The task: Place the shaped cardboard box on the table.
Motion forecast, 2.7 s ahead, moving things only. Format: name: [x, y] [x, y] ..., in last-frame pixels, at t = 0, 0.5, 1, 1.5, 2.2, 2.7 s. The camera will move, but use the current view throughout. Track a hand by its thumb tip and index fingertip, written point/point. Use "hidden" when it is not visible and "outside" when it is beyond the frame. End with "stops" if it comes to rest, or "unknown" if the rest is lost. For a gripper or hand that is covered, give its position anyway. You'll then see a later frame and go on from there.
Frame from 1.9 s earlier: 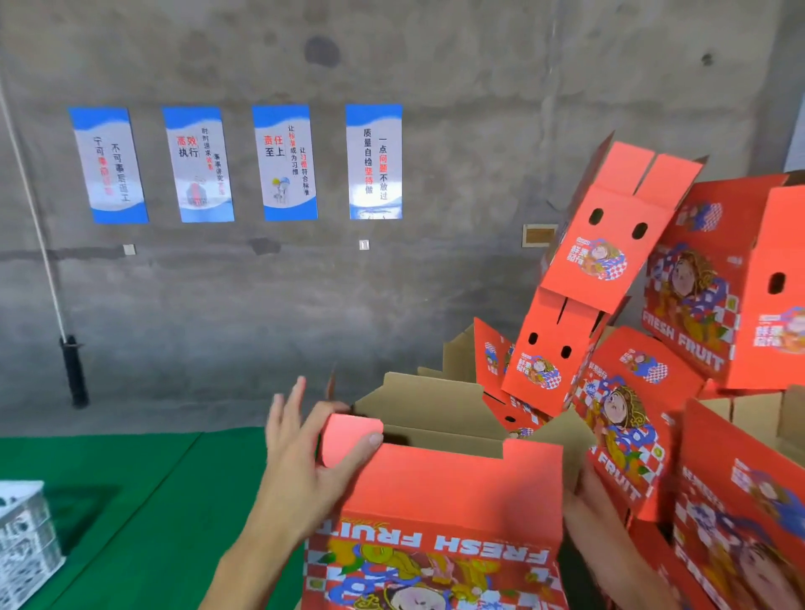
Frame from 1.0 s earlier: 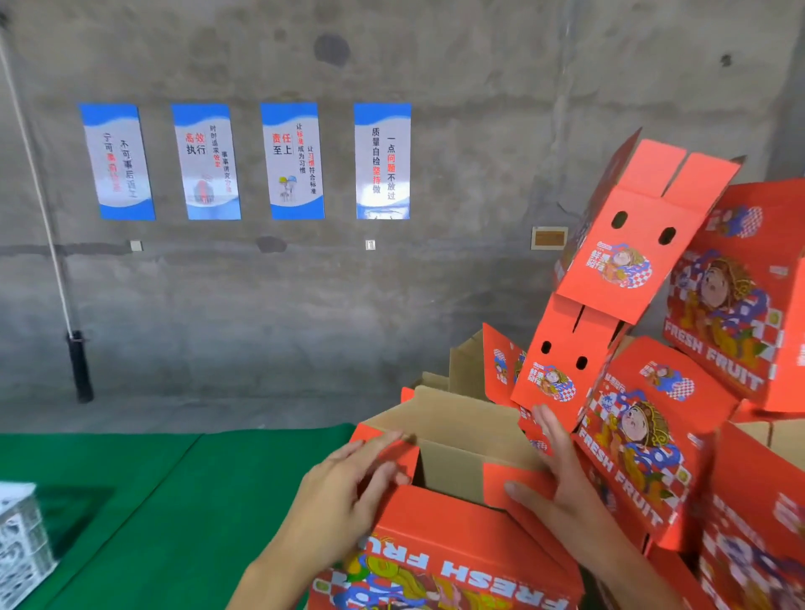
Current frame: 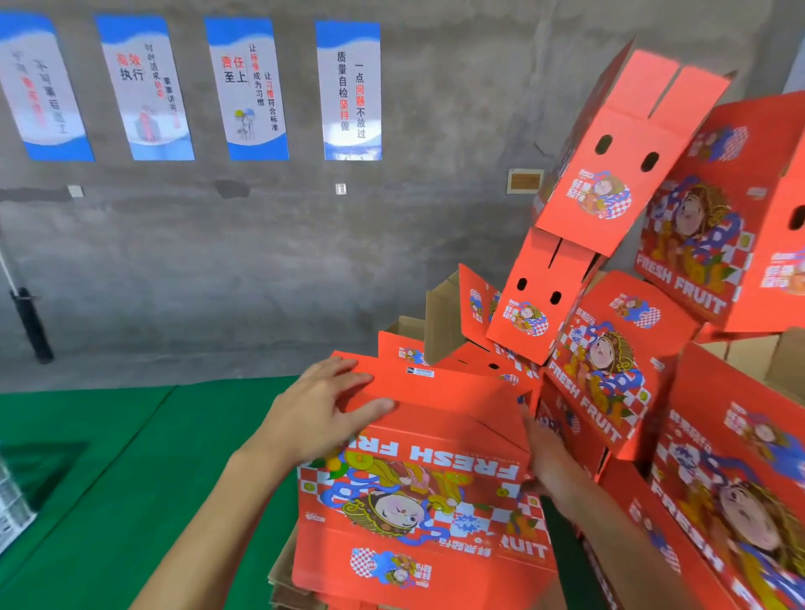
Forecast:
red fruit cardboard box: [415, 478] [372, 491] [295, 378] [284, 277] [323, 348] [334, 351]
red fruit cardboard box: hidden hidden hidden hidden [419, 427] [448, 469]
left hand: [390, 404]/[375, 372] [293, 394]/[313, 376] [222, 343]/[240, 317] [294, 316]/[294, 304] [335, 381]/[333, 374] [365, 430]/[360, 405]
right hand: [504, 413]/[493, 428] [487, 421]/[467, 450] [405, 370]/[406, 343] [317, 378]/[315, 353] [340, 400]/[344, 407] [377, 446]/[378, 440]

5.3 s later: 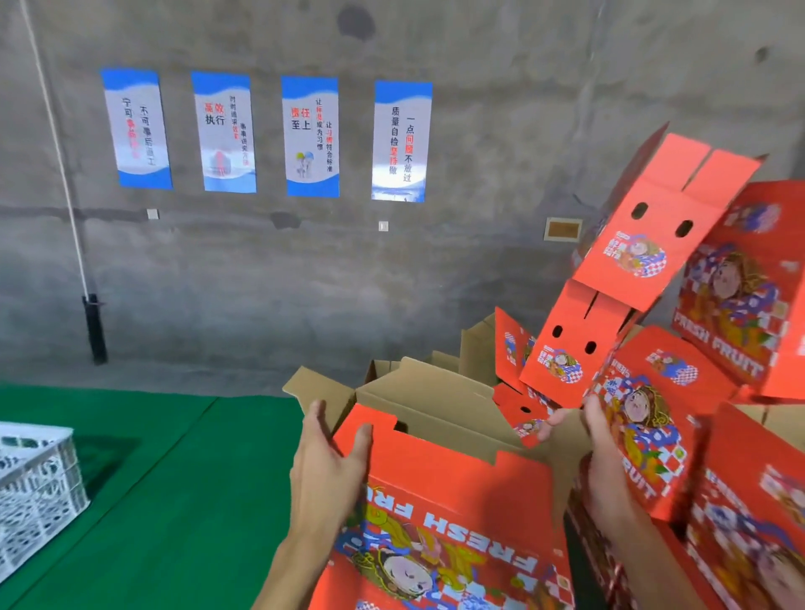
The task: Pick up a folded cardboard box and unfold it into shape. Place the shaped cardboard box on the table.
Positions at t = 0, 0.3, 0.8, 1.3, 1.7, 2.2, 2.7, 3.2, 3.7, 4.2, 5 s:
red fruit cardboard box: [443, 503] [442, 492] [440, 495] [419, 516] [423, 534] [428, 558] [408, 399] [392, 242] [376, 312] [287, 445] [287, 445]
red fruit cardboard box: hidden hidden hidden hidden hidden [418, 451] [418, 451] [418, 451] [418, 451] [438, 493] [456, 577]
left hand: [366, 423]/[320, 398] [355, 427]/[336, 393] [398, 449]/[398, 438] [376, 449]/[372, 450] [366, 432]/[377, 432] [358, 415]/[372, 425] [324, 352]/[342, 348] [385, 344]/[368, 316] [370, 372]/[367, 351] [383, 425]/[385, 405] outside/[398, 547]
right hand: [587, 393]/[543, 423] [549, 408]/[510, 410] [483, 451]/[495, 397] [446, 492]/[442, 437] [522, 435]/[520, 480] [512, 515]/[498, 567] [504, 415]/[484, 424] [387, 338]/[397, 316] [376, 398]/[380, 372] [395, 448]/[401, 419] outside/[423, 564]

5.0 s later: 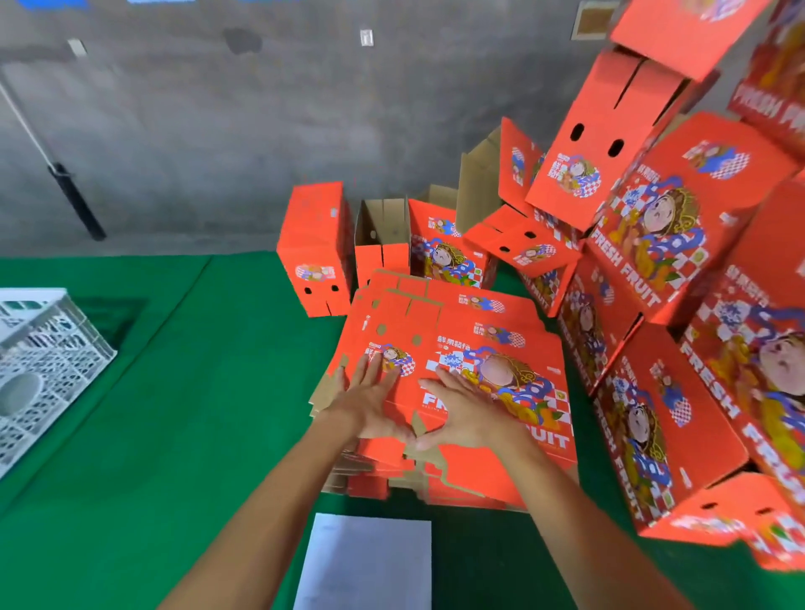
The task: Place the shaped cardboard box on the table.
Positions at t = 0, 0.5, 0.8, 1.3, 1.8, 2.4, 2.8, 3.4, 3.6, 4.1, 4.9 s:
red fruit cardboard box: [453, 384] [452, 411] [450, 394] [429, 325] [447, 279] [437, 303] [444, 311] [438, 338] [436, 337] [415, 322] [387, 304]
left hand: [412, 438]/[396, 364] [392, 405]/[394, 401] [369, 352]/[378, 346] [334, 240]/[344, 228] [256, 147]/[313, 174] [343, 228]/[295, 188] [406, 238]/[408, 182] [381, 230]/[393, 249] [375, 221]/[391, 237] [335, 201]/[357, 220] [286, 208]/[317, 219]
right hand: [416, 446]/[420, 375] [429, 499]/[442, 405] [417, 497]/[440, 376] [498, 297]/[517, 311] [546, 193]/[540, 199] [511, 199]/[484, 210] [494, 239]/[513, 205] [463, 283]/[469, 225] [489, 214]/[479, 240] [521, 274]/[497, 307] [509, 261]/[497, 294]

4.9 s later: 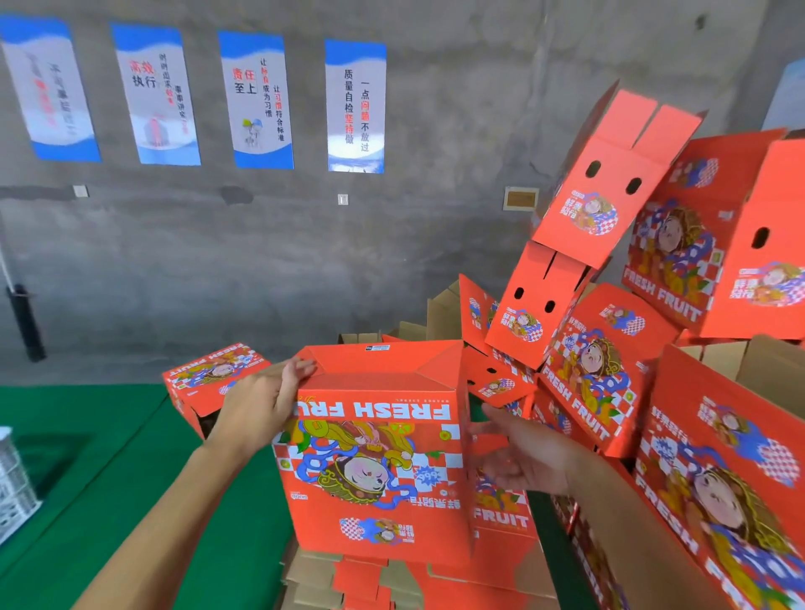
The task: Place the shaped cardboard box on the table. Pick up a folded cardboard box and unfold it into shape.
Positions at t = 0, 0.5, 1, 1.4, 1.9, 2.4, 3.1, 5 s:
red fruit cardboard box: [377, 450] [371, 435] [390, 254] [384, 285] [390, 315] [390, 307] stops
red fruit cardboard box: [497, 541] [497, 541] [497, 541] [497, 541] [497, 541] [441, 480] [460, 545] hidden
left hand: [292, 363]/[313, 367] [282, 349]/[303, 357] [354, 293]/[365, 290] [348, 297]/[369, 295] [364, 335]/[371, 335] [394, 517]/[387, 477] [359, 570]/[364, 539] unknown
right hand: [480, 407]/[471, 435] [470, 389]/[451, 413] [380, 321]/[379, 305] [372, 340]/[372, 326] [388, 367]/[388, 349] [411, 525]/[414, 485] [453, 608]/[469, 562] unknown

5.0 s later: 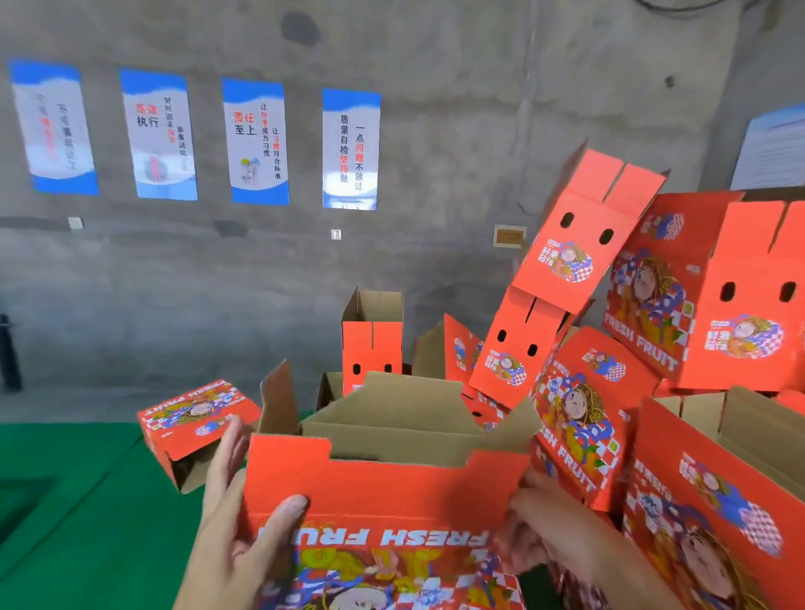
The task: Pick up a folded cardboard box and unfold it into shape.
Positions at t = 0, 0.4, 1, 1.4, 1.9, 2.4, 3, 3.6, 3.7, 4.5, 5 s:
red fruit cardboard box: hidden hidden [386, 478] [387, 500] [386, 524] [386, 532] [331, 534] [462, 237] [489, 209] [462, 303] [465, 335]

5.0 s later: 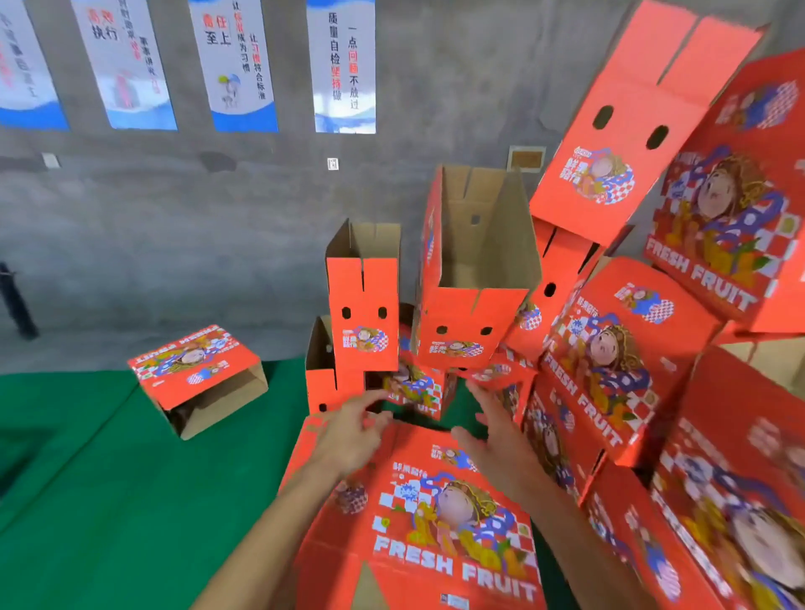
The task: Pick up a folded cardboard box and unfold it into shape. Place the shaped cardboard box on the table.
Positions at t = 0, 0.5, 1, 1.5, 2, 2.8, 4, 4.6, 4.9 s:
red fruit cardboard box: [472, 270] [441, 332] [470, 256] [428, 219] [319, 321] stops
red fruit cardboard box: [421, 522] [421, 522] [421, 522] [421, 522] [421, 522] [387, 595] [309, 539] [269, 541] [307, 505]
left hand: [388, 415]/[394, 397] [429, 442]/[417, 396] [446, 313]/[431, 280] [422, 266]/[412, 246] [389, 337]/[393, 322] outside/[331, 537] [237, 456]/[254, 464] [182, 395]/[195, 361] [294, 438]/[320, 363]
right hand: [455, 427]/[465, 380] [448, 461]/[463, 432] [454, 354]/[456, 312] [420, 297]/[416, 271] [411, 367]/[411, 338] outside/[399, 552] [400, 500]/[431, 491] [326, 383]/[370, 377] [373, 378]/[404, 326]

